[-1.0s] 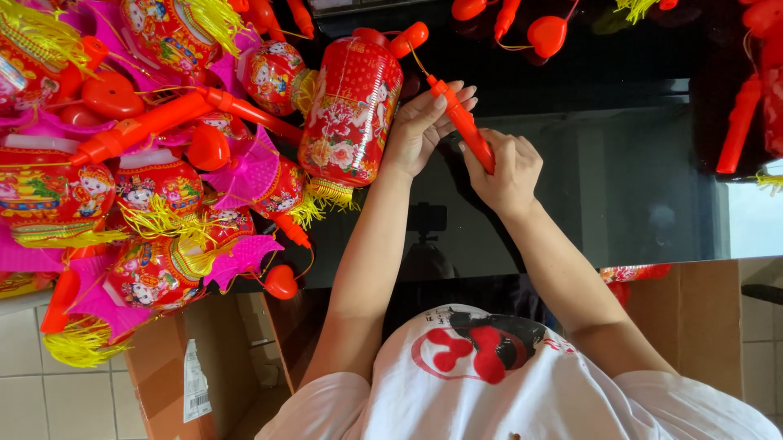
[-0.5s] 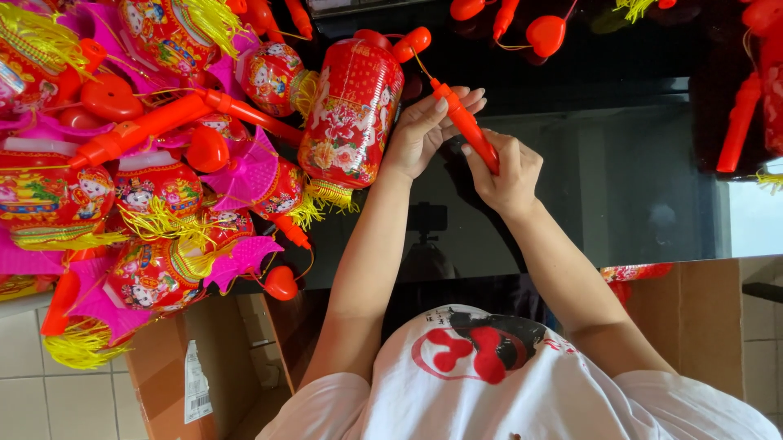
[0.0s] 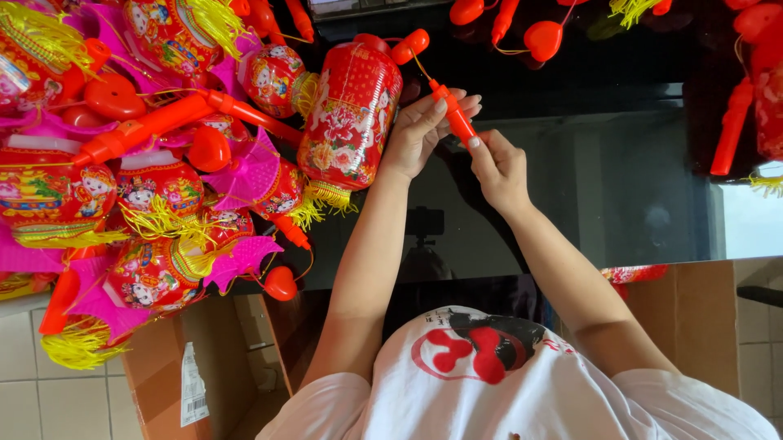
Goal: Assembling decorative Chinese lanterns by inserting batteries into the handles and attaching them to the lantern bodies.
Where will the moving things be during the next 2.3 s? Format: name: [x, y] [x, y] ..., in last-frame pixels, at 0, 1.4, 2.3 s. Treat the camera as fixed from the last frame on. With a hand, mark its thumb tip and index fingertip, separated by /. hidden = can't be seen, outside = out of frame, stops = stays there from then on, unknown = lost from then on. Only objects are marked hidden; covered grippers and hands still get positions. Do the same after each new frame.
right hand: [475, 139]/[467, 154] [466, 144]/[491, 140] [467, 140]/[463, 125]

